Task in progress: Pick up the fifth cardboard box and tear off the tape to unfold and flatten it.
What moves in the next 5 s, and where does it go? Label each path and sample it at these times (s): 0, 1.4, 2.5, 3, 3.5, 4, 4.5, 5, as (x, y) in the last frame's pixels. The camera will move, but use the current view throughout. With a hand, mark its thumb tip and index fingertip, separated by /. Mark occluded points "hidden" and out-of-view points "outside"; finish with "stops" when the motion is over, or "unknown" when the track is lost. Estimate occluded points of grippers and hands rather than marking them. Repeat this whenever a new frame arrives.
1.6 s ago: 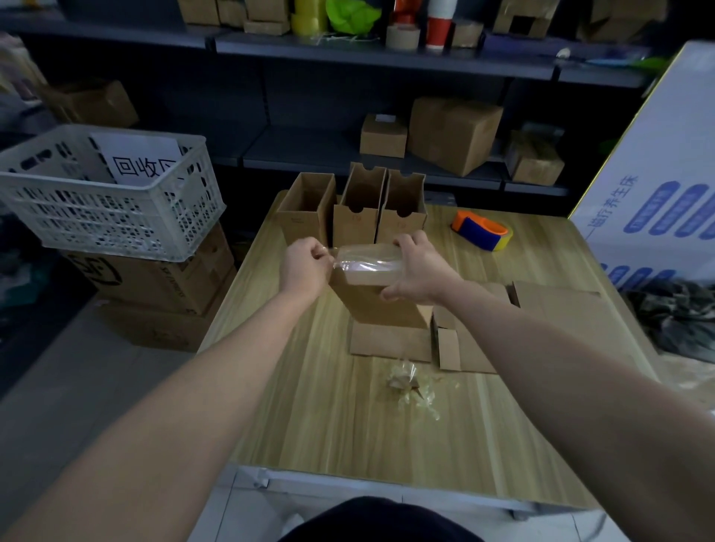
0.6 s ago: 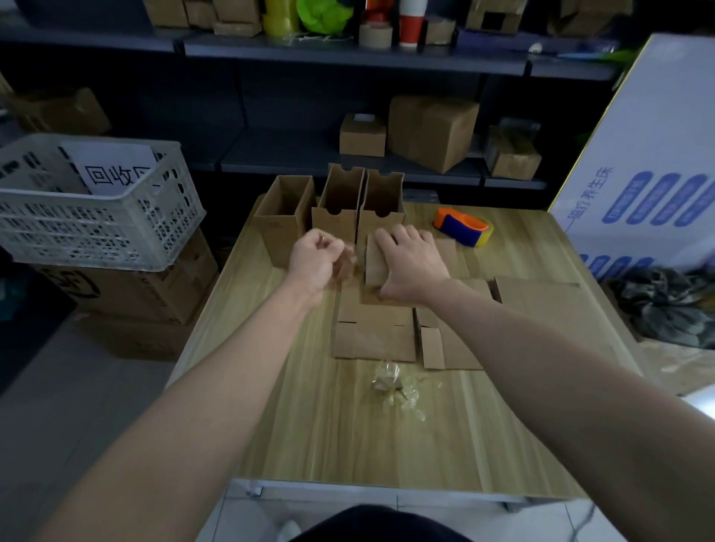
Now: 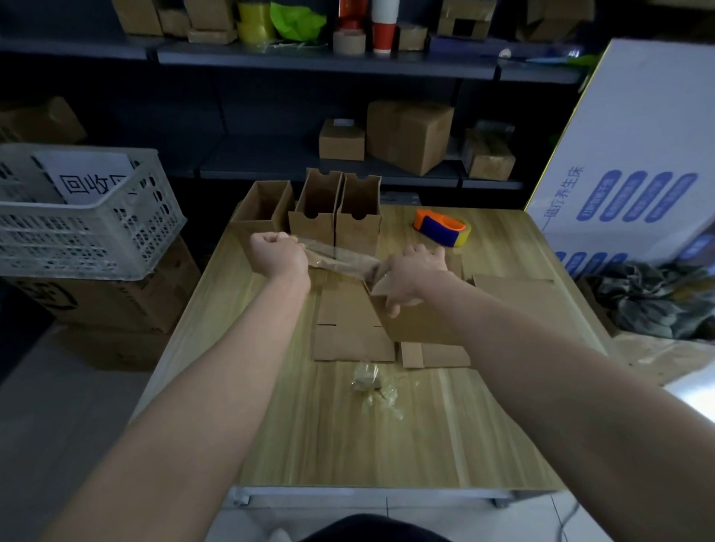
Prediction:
small brown cardboard box: (419, 304) (404, 306) (453, 282) (450, 289) (418, 298) (399, 308) (416, 306) (409, 302)
strip of clear tape: (337, 258) (357, 306) (369, 286) (385, 389) (379, 385) (373, 387) (391, 380) (386, 396)
left hand: (280, 243)/(282, 237) (353, 300)/(350, 288) (350, 287)/(355, 291) (378, 381)/(383, 382) (364, 380)/(369, 377) (358, 386)/(358, 401) (379, 388)/(379, 367) (374, 381)/(375, 371)
right hand: (390, 309)/(391, 261) (390, 290)/(389, 265) (455, 265)/(448, 253) (453, 278)/(446, 257) (417, 291)/(409, 266) (401, 301)/(393, 274) (417, 298)/(411, 273) (409, 291)/(407, 264)

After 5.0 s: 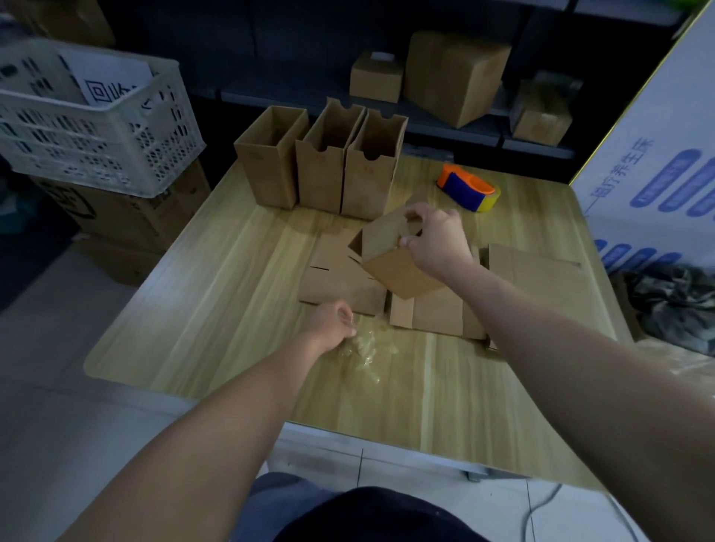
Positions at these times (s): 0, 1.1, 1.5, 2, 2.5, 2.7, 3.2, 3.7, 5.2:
small brown cardboard box: (400, 251) (324, 204) (287, 178) (277, 149) (265, 182) (264, 196) (258, 207) (260, 177) (348, 257)
left hand: (354, 331)/(357, 321) (307, 201)/(307, 205) (275, 195)/(264, 175) (243, 199)/(253, 180) (226, 158)/(241, 174) (231, 154)/(242, 192) (239, 178)/(237, 186) (238, 154)/(239, 165) (328, 255)/(315, 254)
right hand: (402, 238)/(406, 208) (368, 187)/(394, 159) (330, 177)/(372, 162) (320, 121)/(353, 139) (308, 149)/(310, 144) (293, 168)/(291, 157) (297, 183)/(296, 176) (299, 172)/(307, 166) (363, 265)/(387, 251)

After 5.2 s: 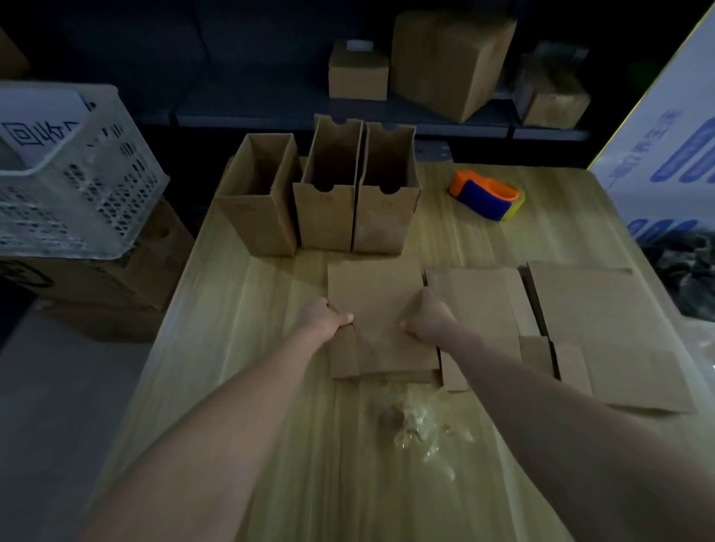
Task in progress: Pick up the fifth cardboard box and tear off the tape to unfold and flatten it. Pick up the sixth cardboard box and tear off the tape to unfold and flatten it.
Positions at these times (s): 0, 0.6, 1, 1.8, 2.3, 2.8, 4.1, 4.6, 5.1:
small brown cardboard box: (380, 316) (379, 325) (378, 322) (398, 335) stops
larger brown cardboard box: (260, 193) (260, 193) (260, 193) (260, 193) (239, 199) (156, 178) (313, 286) (324, 306) (318, 296)
left hand: (356, 317)/(337, 313) (356, 319)/(331, 294) (356, 321)/(331, 288) (208, 211)/(221, 199) (168, 225)/(173, 202) (118, 232)/(65, 145) (231, 262)/(235, 254) (249, 283)/(250, 290) (246, 265)/(253, 259)
right hand: (399, 322)/(421, 296) (397, 336)/(413, 303) (399, 336)/(411, 304) (262, 206)/(265, 175) (229, 191)/(230, 192) (171, 110)/(193, 116) (308, 311)/(299, 203) (314, 330)/(322, 232) (311, 323)/(312, 222)

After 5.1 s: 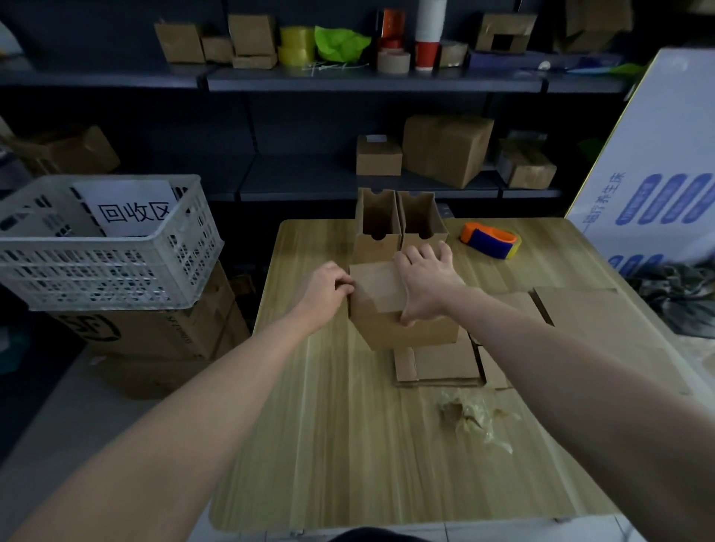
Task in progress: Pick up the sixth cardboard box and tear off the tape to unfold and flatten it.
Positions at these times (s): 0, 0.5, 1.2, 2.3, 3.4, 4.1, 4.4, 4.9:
larger brown cardboard box: (400, 304) (385, 316) (384, 342) (380, 344) (359, 295) (375, 301) (374, 280) (404, 275)
strip of clear tape: hidden hidden hidden hidden (345, 281) (353, 281) (330, 263) (336, 250)
left hand: (352, 284)/(353, 281) (335, 293)/(338, 296) (340, 316)/(344, 314) (351, 310)/(353, 315) (327, 295)/(303, 301) (342, 285)/(342, 287) (311, 262)/(314, 250) (298, 251)/(296, 242)
right hand: (399, 321)/(392, 254) (384, 333)/(378, 267) (379, 359)/(378, 291) (377, 361)/(376, 293) (384, 322)/(394, 259) (357, 323)/(352, 242) (360, 304)/(360, 227) (412, 309)/(425, 231)

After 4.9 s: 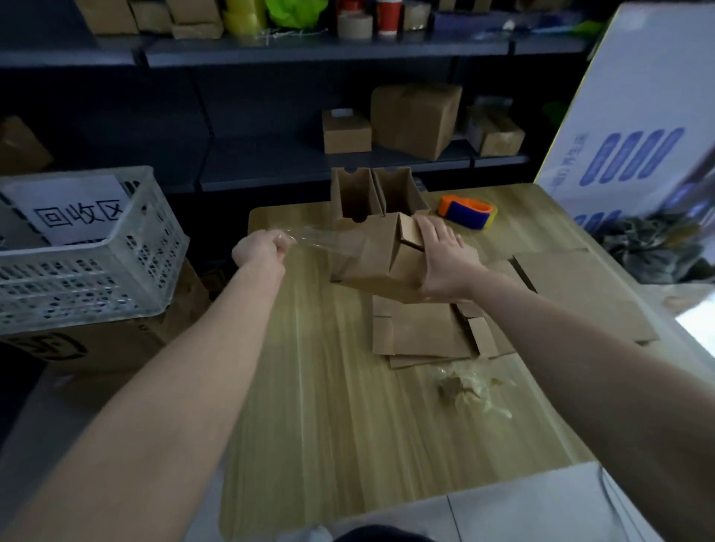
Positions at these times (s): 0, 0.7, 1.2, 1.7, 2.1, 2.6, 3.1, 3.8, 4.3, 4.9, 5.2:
larger brown cardboard box: (397, 259) (537, 248) (539, 275) (507, 280) (492, 290) (485, 301) (486, 300) (479, 295) (459, 289) (365, 357) (353, 364)
strip of clear tape: (321, 239) (460, 368) (457, 385) (479, 392) (469, 387) (466, 390) (468, 388) (461, 386) hidden hidden hidden
left hand: (280, 244)/(276, 234) (458, 336)/(453, 326) (477, 387)/(453, 367) (482, 397)/(478, 390) (483, 416)/(452, 380) (486, 407)/(444, 371) (454, 385)/(445, 366) (439, 379)/(422, 355) (399, 267)/(378, 278) (330, 337)/(314, 333) (289, 357)/(292, 351)
right hand: (408, 293)/(413, 211) (527, 287)/(560, 208) (542, 310)/(559, 234) (510, 314)/(524, 236) (498, 323)/(510, 243) (496, 330)/(502, 249) (499, 328)/(503, 248) (490, 320)/(492, 240) (473, 314)/(470, 229) (356, 373)/(335, 302) (343, 342)/(339, 312)

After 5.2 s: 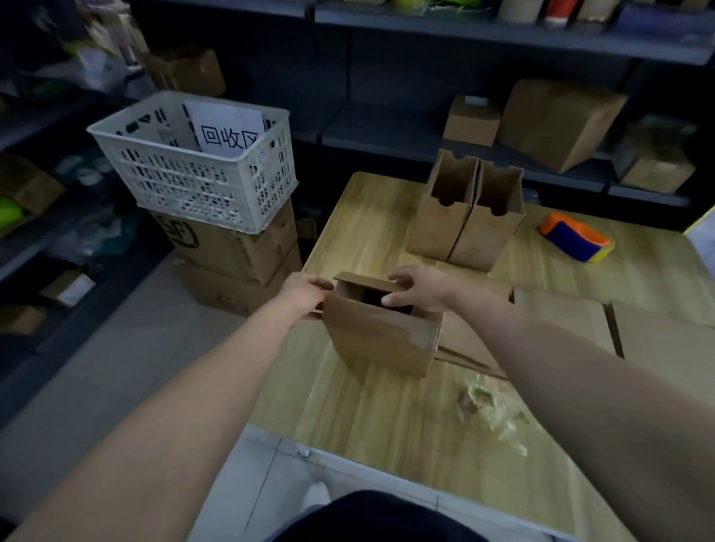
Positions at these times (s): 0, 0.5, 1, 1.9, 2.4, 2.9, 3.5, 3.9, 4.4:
larger brown cardboard box: (382, 324) (377, 307) (354, 248) (342, 229) (386, 227) (374, 262) (534, 264) outside (699, 379)
left hand: (331, 295)/(335, 291) (367, 281)/(339, 265) (319, 236)/(316, 246) (267, 232)/(270, 226) (306, 269)/(328, 244) (356, 239)/(347, 220) (491, 251)/(474, 236) (666, 340)/(639, 321) (675, 384)/(645, 368)
right hand: (380, 298)/(389, 275) (370, 244)/(381, 257) (379, 231)/(426, 207) (406, 216)/(410, 219) (414, 214)/(421, 211) (401, 237)/(410, 214) (574, 277)/(590, 287) outside outside

